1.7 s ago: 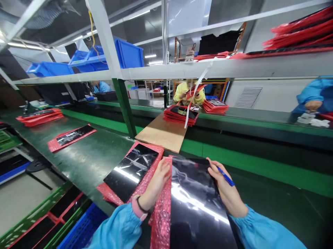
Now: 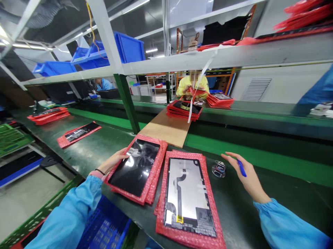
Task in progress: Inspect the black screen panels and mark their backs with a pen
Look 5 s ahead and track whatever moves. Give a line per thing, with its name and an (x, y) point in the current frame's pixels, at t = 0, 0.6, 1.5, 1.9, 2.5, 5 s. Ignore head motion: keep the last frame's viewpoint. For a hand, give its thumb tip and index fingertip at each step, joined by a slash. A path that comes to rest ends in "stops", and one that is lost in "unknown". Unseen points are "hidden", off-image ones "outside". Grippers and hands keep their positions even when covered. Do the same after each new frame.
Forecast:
blue pen: (241, 168) (225, 208) (226, 200) (226, 199) (239, 195) hidden
black screen panel: (188, 194) (188, 194) (188, 194) (189, 191) (188, 189) (222, 145)
left hand: (131, 156)/(134, 148) (166, 183)/(167, 176) (169, 168)/(168, 173) (178, 176)/(174, 167) (180, 173)/(174, 159) (172, 131)/(172, 131)
right hand: (226, 156)/(224, 154) (197, 200)/(208, 212) (202, 191)/(208, 202) (204, 190)/(207, 199) (223, 179)/(212, 179) unknown

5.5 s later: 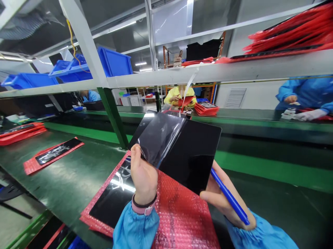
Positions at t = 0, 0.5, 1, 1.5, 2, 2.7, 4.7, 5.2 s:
blue pen: (228, 195) (261, 200) (253, 194) (244, 207) (218, 195) (290, 203) hidden (248, 165)
black screen panel: (178, 149) (174, 158) (181, 170) (189, 178) (185, 173) (208, 187) (198, 196) (206, 200)
left hand: (137, 146)/(137, 145) (134, 146)/(135, 148) (141, 149)/(144, 153) (143, 153)/(154, 158) (152, 161)/(161, 164) (177, 180)/(178, 174) (172, 152)/(171, 140) (173, 153)/(173, 140)
right hand: (201, 188)/(196, 150) (216, 180)/(209, 171) (212, 173)/(208, 172) (198, 188)/(197, 163) (199, 187)/(213, 170) (241, 184)/(252, 191) unknown

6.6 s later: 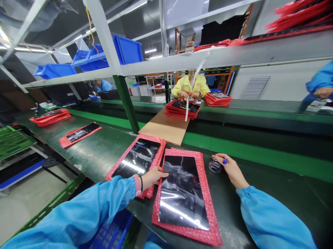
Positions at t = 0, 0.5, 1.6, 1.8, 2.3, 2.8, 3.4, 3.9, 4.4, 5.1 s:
blue pen: (224, 161) (238, 160) (215, 201) (214, 202) (220, 195) (289, 192) (262, 172) (256, 152) (261, 161) (272, 167)
black screen panel: (183, 189) (166, 176) (137, 158) stops
black screen panel: hidden (183, 188) (183, 188) (183, 188) (184, 185) (193, 162) (200, 148) (208, 143) (214, 143) (212, 141)
red bubble-wrap sleeve: (184, 192) (164, 182) (135, 159) stops
left hand: (172, 174)/(163, 172) (161, 158)/(162, 146) (165, 179)/(165, 171) (166, 177)/(166, 171) (180, 174)/(179, 164) (181, 148)/(176, 135) (187, 137)/(180, 122) (193, 149)/(207, 143) (210, 167)/(220, 169) (171, 130)/(172, 131)
right hand: (215, 155)/(214, 155) (226, 152)/(229, 149) (192, 195)/(201, 203) (192, 196)/(201, 205) (201, 183)/(200, 194) (249, 157)/(237, 155) (223, 149)/(224, 153) (246, 140)/(222, 140) (239, 152)/(224, 142) (244, 148)/(229, 139)

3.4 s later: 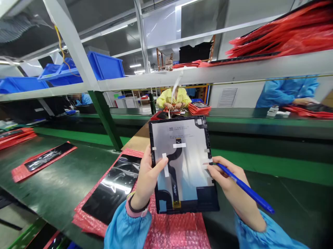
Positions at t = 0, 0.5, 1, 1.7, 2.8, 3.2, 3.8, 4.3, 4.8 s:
blue pen: (243, 187) (234, 166) (240, 177) (251, 181) (237, 196) (251, 204) (250, 202) (229, 203) (217, 197)
black screen panel: (183, 165) (191, 158) (196, 158) (194, 156) (172, 154) (171, 162) (177, 171) (183, 181) (181, 176)
left hand: (168, 155)/(160, 139) (176, 167)/(189, 160) (194, 189)/(203, 192) (152, 149)/(153, 149) (131, 150)/(133, 150) (132, 148)/(132, 151) (140, 150)/(144, 153) (150, 158)/(157, 160) (157, 163)/(161, 166)
right hand: (206, 164)/(207, 168) (224, 154)/(203, 154) (219, 168)/(205, 157) (224, 163)/(210, 152) (200, 175)/(202, 162) (211, 179)/(205, 177) (206, 177)/(205, 188) (192, 183)/(193, 162) (195, 193)/(203, 168)

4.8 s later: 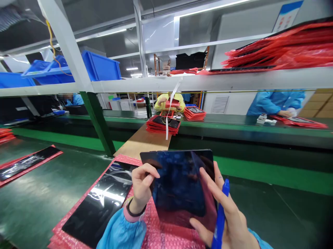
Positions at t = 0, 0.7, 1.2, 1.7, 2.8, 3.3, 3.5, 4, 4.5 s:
blue pen: (221, 216) (268, 205) (255, 191) (250, 183) hidden (251, 182) (251, 182) (239, 177) (220, 182)
black screen panel: (180, 188) (196, 198) (209, 200) (204, 195) (193, 204) (198, 207) (197, 208) (201, 212) (172, 221)
left hand: (154, 174)/(158, 178) (170, 190)/(163, 176) (186, 221)/(170, 189) (188, 206)/(186, 180) (163, 175)/(165, 153) (161, 166)/(164, 149) (161, 166)/(165, 149) (163, 166)/(166, 149) (156, 183)/(149, 168)
right hand: (196, 209)/(206, 183) (234, 191)/(251, 198) (227, 171)/(241, 171) (221, 166)/(231, 166) unknown

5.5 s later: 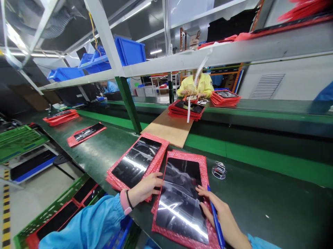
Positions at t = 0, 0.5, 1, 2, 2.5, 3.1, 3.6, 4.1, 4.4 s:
blue pen: (216, 218) (218, 218) (221, 218) (223, 216) (228, 218) (216, 209) (221, 203) (267, 215) (284, 199)
black screen panel: (182, 196) (182, 196) (182, 191) (135, 159) stops
black screen panel: hidden hidden hidden (186, 195) (186, 195) (186, 195) (186, 195) (189, 180) (196, 168)
red bubble-wrap sleeve: (183, 198) (183, 198) (181, 194) (135, 163) stops
left hand: (165, 185)/(165, 175) (168, 178)/(164, 170) (178, 175)/(179, 157) (133, 150)/(132, 139) (133, 150)/(133, 143) (159, 169)/(160, 158) (172, 178)/(169, 174) (181, 170)/(178, 157) (183, 153)/(180, 141)
right hand: (202, 203)/(198, 195) (204, 202)/(200, 196) (205, 201)/(203, 197) (206, 201)/(202, 197) (209, 195)/(200, 192) (195, 200)/(205, 212) (198, 192)/(206, 205) (234, 182)/(226, 187) (241, 168)/(231, 161)

